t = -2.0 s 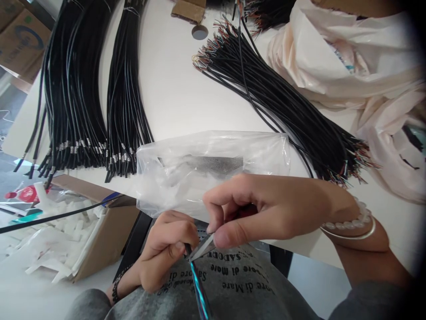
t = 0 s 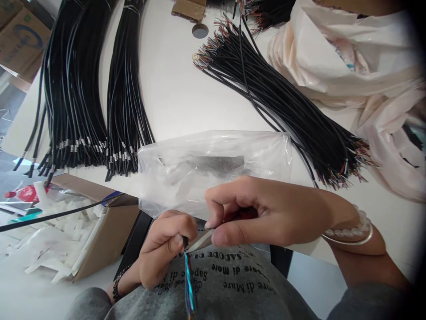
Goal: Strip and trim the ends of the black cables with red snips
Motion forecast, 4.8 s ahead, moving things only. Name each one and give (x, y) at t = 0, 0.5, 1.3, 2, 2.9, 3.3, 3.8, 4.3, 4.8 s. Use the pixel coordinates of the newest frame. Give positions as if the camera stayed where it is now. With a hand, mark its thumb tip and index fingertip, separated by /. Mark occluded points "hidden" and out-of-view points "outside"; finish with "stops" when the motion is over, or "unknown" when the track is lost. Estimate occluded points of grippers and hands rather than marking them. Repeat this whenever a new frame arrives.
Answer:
red-handled snips: (223, 224) (224, 225) (214, 171) (224, 203) (220, 204) (221, 199) (224, 200) stops
black cable with exposed colored wires: (186, 244) (187, 242) (191, 185) (185, 203) (187, 210) (189, 210) stops
left hand: (188, 243)/(180, 255) (190, 239)/(181, 253) (197, 199)/(183, 213) (184, 202)/(187, 226) (192, 214)/(181, 240) (193, 215)/(181, 241) (195, 215)/(173, 236) stops
right hand: (213, 258)/(229, 235) (208, 253)/(230, 238) (199, 174)/(214, 176) (207, 203)/(229, 202) (200, 213)/(217, 199) (205, 210)/(222, 202) (210, 210)/(227, 201) (214, 207)/(225, 197) (214, 211)/(226, 195)

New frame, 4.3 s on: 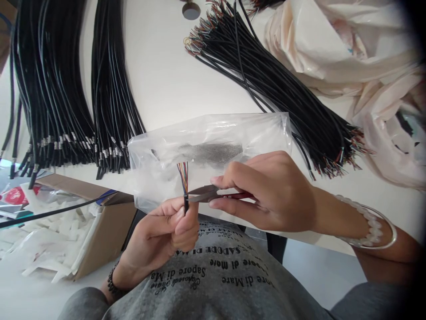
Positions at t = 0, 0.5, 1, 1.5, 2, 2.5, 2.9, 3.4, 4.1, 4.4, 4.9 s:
red-handled snips: (223, 193) (225, 194) (226, 196) (226, 195) (226, 195) (226, 197) (227, 199) (227, 201) (232, 204) (235, 202) (226, 192)
black cable with exposed colored wires: (186, 203) (187, 204) (188, 205) (187, 203) (188, 205) (188, 206) (189, 206) (189, 206) (192, 210) (198, 217) (191, 203)
left hand: (193, 211)/(171, 233) (194, 212)/(172, 232) (193, 212)/(173, 233) (196, 216)/(172, 231) (194, 217)/(171, 234) (194, 216)/(171, 234) (195, 218)/(172, 234) (195, 219)/(172, 236) (198, 218)/(175, 238) (202, 229)/(179, 244) (195, 214)/(174, 231)
right hand: (211, 201)/(223, 190) (211, 205)/(223, 188) (213, 207)/(225, 190) (215, 206)/(224, 189) (214, 205)/(225, 191) (214, 208)/(226, 193) (216, 208)/(222, 193) (215, 211)/(224, 193) (223, 211)/(230, 193) (226, 216)/(245, 194) (214, 206)/(231, 197)

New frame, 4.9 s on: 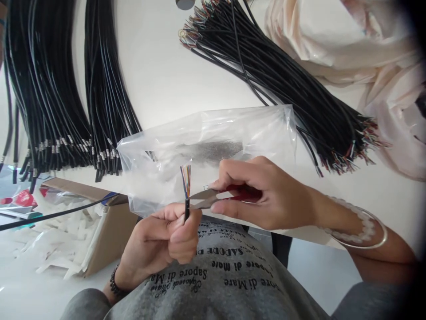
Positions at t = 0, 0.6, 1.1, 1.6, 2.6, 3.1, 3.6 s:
red-handled snips: (224, 195) (219, 188) (218, 182) (218, 177) (237, 186) (219, 216) (219, 208)
black cable with exposed colored wires: (187, 207) (188, 199) (189, 196) (189, 191) (185, 227) (179, 217) (180, 219)
left hand: (190, 219)/(169, 237) (189, 217)/(168, 230) (192, 211)/(170, 227) (195, 204)/(172, 222) (180, 227)/(191, 232) (179, 224)/(190, 233) (167, 226)/(179, 215)
right hand: (210, 211)/(229, 200) (206, 201)/(224, 196) (204, 192)/(226, 192) (204, 181)/(228, 182) (237, 186)/(247, 182) (216, 229)/(225, 212) (204, 230)/(219, 199)

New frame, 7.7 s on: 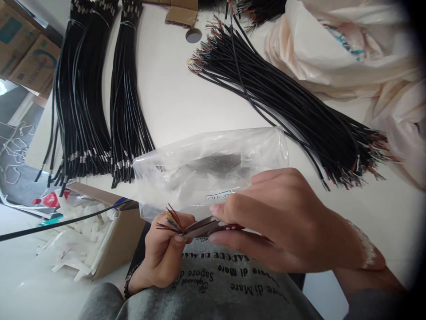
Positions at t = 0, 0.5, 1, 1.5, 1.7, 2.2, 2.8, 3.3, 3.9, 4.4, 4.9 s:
red-handled snips: (220, 223) (229, 217) (229, 221) (220, 218) (216, 216) (217, 217) (221, 219) (228, 225) (212, 228) (214, 219) (217, 213)
black cable with exposed colored wires: hidden hidden hidden (184, 237) (180, 237) (182, 235) (186, 244) (185, 240) (176, 238) (182, 226) (185, 224)
right hand: (210, 235)/(218, 217) (228, 216)/(219, 208) (222, 227)/(220, 212) (211, 225)/(217, 211) (206, 227)/(214, 211) (206, 231)/(216, 212) (212, 225)/(216, 215) (226, 249)/(224, 223) (198, 247)/(214, 220) (202, 234)/(211, 212) (207, 225)/(229, 218)

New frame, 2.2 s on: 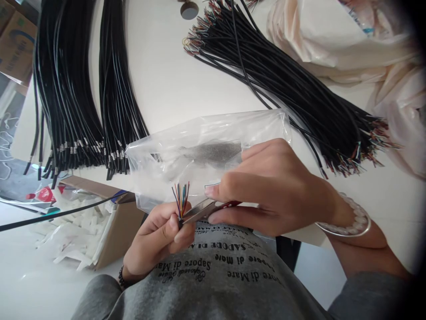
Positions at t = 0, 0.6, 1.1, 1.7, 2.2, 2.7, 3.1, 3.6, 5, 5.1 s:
red-handled snips: (217, 204) (221, 205) (230, 210) (212, 215) (214, 206) (217, 199) (216, 199) (216, 196) (214, 193) (215, 190)
black cable with exposed colored wires: (180, 223) (185, 232) (184, 228) (174, 226) (180, 215) (184, 212) (183, 212) (185, 212) (185, 207) (185, 204)
left hand: (181, 218)/(175, 242) (183, 220)/(168, 245) (183, 225)/(164, 241) (173, 224)/(160, 246) (175, 220)/(185, 245) (179, 213)/(188, 240) (179, 212)/(187, 238) (174, 213)/(181, 237) (178, 205)/(188, 227) (182, 200)/(187, 224)
right hand: (206, 218)/(216, 198) (212, 212)/(216, 201) (228, 234)/(225, 209) (198, 233)/(214, 206) (202, 221)/(211, 199) (207, 212)/(230, 204) (205, 211)/(225, 202) (206, 205)/(240, 202) (204, 205)/(232, 202) (204, 199)/(234, 199)

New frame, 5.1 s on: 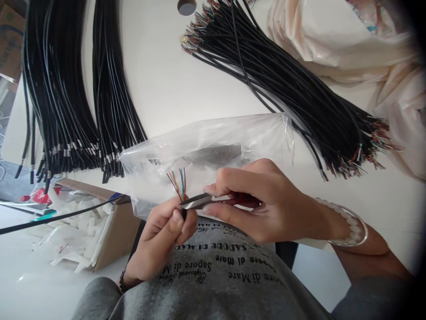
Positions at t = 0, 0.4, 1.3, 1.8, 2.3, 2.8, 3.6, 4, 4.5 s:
red-handled snips: (215, 198) (226, 171) (235, 243) (241, 266) (238, 262) (236, 246) (227, 183) (232, 193) (239, 206)
black cable with exposed colored wires: (184, 212) (187, 186) (190, 288) (191, 284) (190, 269) (191, 249) (197, 189) (198, 225) (194, 247)
left hand: (180, 208)/(186, 233) (186, 183)/(189, 208) (186, 288)/(211, 288) (189, 293)/(198, 276) (187, 273)/(201, 267) (189, 243)/(199, 248) (198, 186)/(203, 204) (196, 217)/(209, 230) (190, 234)/(204, 248)
right hand: (203, 207)/(234, 208) (212, 171)/(226, 165) (210, 273)/(234, 249) outside/(239, 272) outside/(246, 268) (225, 268)/(247, 260) (205, 190)/(226, 189) (213, 215)/(233, 201) (225, 233)/(243, 220)

